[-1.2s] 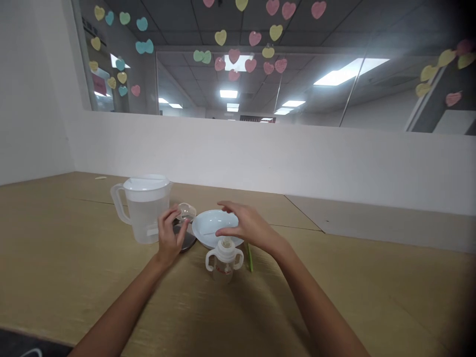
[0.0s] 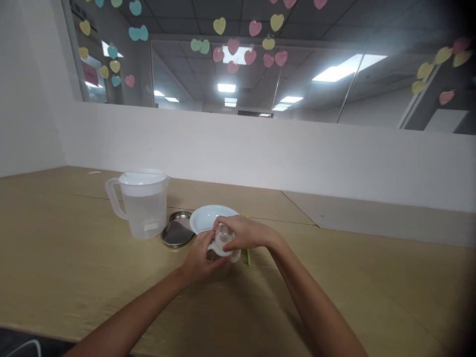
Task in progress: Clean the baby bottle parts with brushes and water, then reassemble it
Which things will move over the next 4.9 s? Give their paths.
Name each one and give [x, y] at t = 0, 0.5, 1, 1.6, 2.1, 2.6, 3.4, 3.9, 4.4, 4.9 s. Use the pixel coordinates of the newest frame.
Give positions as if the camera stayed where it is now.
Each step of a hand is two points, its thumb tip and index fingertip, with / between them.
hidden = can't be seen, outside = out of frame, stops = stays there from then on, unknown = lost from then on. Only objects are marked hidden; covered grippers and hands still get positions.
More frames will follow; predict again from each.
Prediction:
clear dome bottle cap: [225, 234] [225, 235] [224, 237] [224, 233] [224, 234] [226, 218] hidden hidden hidden hidden
white screw collar ring: [223, 243] [223, 243] [223, 243] [223, 243] [223, 243] [223, 243] [223, 243] [222, 240] [226, 239] [226, 232]
clear silicone nipple: [226, 236] [226, 236] [226, 236] [226, 236] [226, 236] [226, 236] [226, 236] [226, 233] [227, 231] [227, 223]
left hand: [228, 259]/[222, 233] [228, 260]/[221, 230] [226, 259]/[221, 240] [226, 257]/[223, 241] [226, 259]/[224, 243] [227, 261]/[224, 245] [226, 259]/[225, 241] [227, 257]/[225, 243] [226, 256]/[223, 231] [226, 256]/[223, 230]
right hand: [228, 250]/[216, 233] [226, 251]/[213, 225] [222, 230]/[219, 213] [217, 238]/[215, 226] [217, 241]/[214, 229] [217, 224]/[217, 213] [220, 223]/[222, 225] [220, 246]/[223, 239] [219, 230]/[222, 232] [232, 219]/[221, 218]

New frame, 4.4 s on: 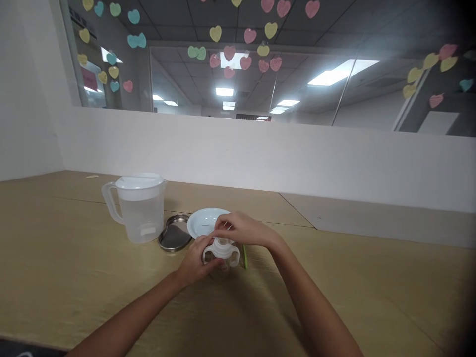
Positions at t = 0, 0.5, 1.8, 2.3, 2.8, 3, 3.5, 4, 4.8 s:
white screw collar ring: [222, 242] [221, 235] [224, 214] [236, 208] [224, 218] [205, 230] [204, 233] [202, 233] [200, 229]
clear silicone nipple: [222, 234] [222, 226] [227, 210] [240, 205] [227, 214] [210, 226] [211, 227] [209, 228] [225, 223]
left hand: [222, 259]/[219, 234] [222, 260]/[219, 233] [209, 241]/[214, 233] [209, 239]/[215, 236] [205, 237]/[208, 226] [208, 238]/[204, 221] [209, 241]/[206, 224] [207, 240]/[205, 223] [203, 233]/[201, 219]
right hand: [215, 234]/[217, 235] [227, 222]/[216, 221] [232, 204]/[226, 204] [245, 200]/[239, 199] [229, 208]/[225, 208] [212, 222]/[210, 221] [213, 232]/[205, 225] [211, 230]/[205, 226] [223, 226]/[223, 220]

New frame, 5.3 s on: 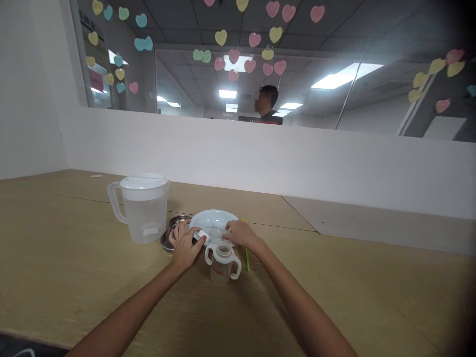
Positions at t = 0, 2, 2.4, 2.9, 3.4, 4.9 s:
white screw collar ring: [201, 236] [213, 240] stops
clear plastic pitcher with white lid: [146, 208] [179, 213] [179, 211] [179, 212] [178, 211] hidden
left hand: [202, 235]/[201, 231] [150, 203]/[149, 200] stops
right hand: [224, 235]/[226, 230] [220, 217]/[213, 210] [225, 220]/[214, 212] [227, 224]/[213, 216] [227, 217]/[214, 212] [235, 212]/[226, 216]

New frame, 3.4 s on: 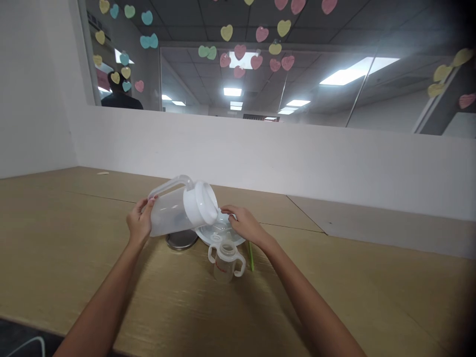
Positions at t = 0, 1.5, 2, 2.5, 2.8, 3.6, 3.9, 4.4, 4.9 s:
clear plastic pitcher with white lid: [182, 209] hidden [155, 205] stops
yellow sponge brush with green handle: [251, 251] [251, 251] [251, 251] [251, 251] [251, 251] [251, 239] [259, 241] [256, 198] [258, 198]
right hand: [231, 216]/[219, 211] [240, 212]/[230, 216] [239, 213]/[230, 217] [248, 209]/[239, 210] [258, 206]/[255, 210] [248, 246]/[252, 252] [255, 248]/[255, 247] [261, 211]/[261, 220] [253, 205]/[266, 217]

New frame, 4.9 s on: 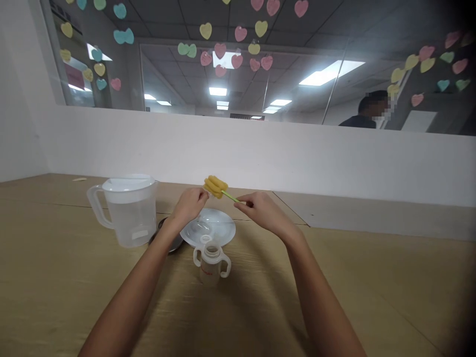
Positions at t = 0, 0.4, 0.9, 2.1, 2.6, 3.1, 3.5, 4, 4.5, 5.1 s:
clear dome bottle cap: [205, 227] [205, 227] [205, 227] [205, 227] [205, 227] [207, 227] [199, 191] [202, 185] [195, 168] [178, 212]
thin straw with white weighted end: [204, 189] [200, 184] [212, 192] [174, 217] [165, 240] stops
yellow sponge brush with green handle: [228, 195] [231, 202] [232, 200] [226, 199] [226, 203] [227, 202] [239, 204] [225, 193] [227, 188] [228, 192]
left hand: [205, 193]/[208, 201] [197, 186]/[200, 189] [210, 194]/[210, 199] [180, 203]/[180, 202] [170, 222]/[172, 221] [205, 232]/[213, 225] [200, 188]/[201, 179] [202, 176]/[203, 184] [189, 171]/[186, 158] [175, 214]/[181, 206]
right hand: [237, 202]/[249, 213] [243, 208]/[258, 219] [242, 206]/[256, 215] [239, 204]/[254, 217] [239, 207]/[255, 217] [238, 207]/[253, 218] [247, 206]/[258, 216] [236, 198]/[244, 214] [240, 196]/[234, 206] [241, 197]/[245, 214]

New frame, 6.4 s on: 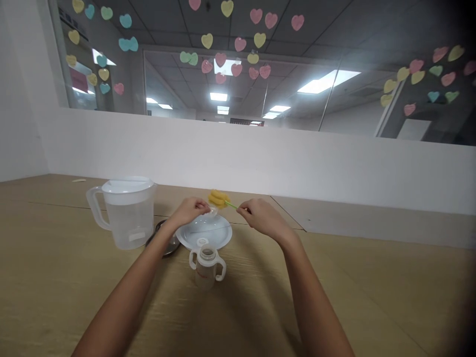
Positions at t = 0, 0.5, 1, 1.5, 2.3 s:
clear silicone nipple: [211, 213] [192, 205] [170, 236] stops
yellow sponge brush with green handle: [231, 205] [223, 209] [224, 202] stops
left hand: [210, 210]/[210, 210] [190, 201]/[187, 205] [169, 236]/[171, 232] [210, 242]/[207, 242] [196, 246]/[199, 240]

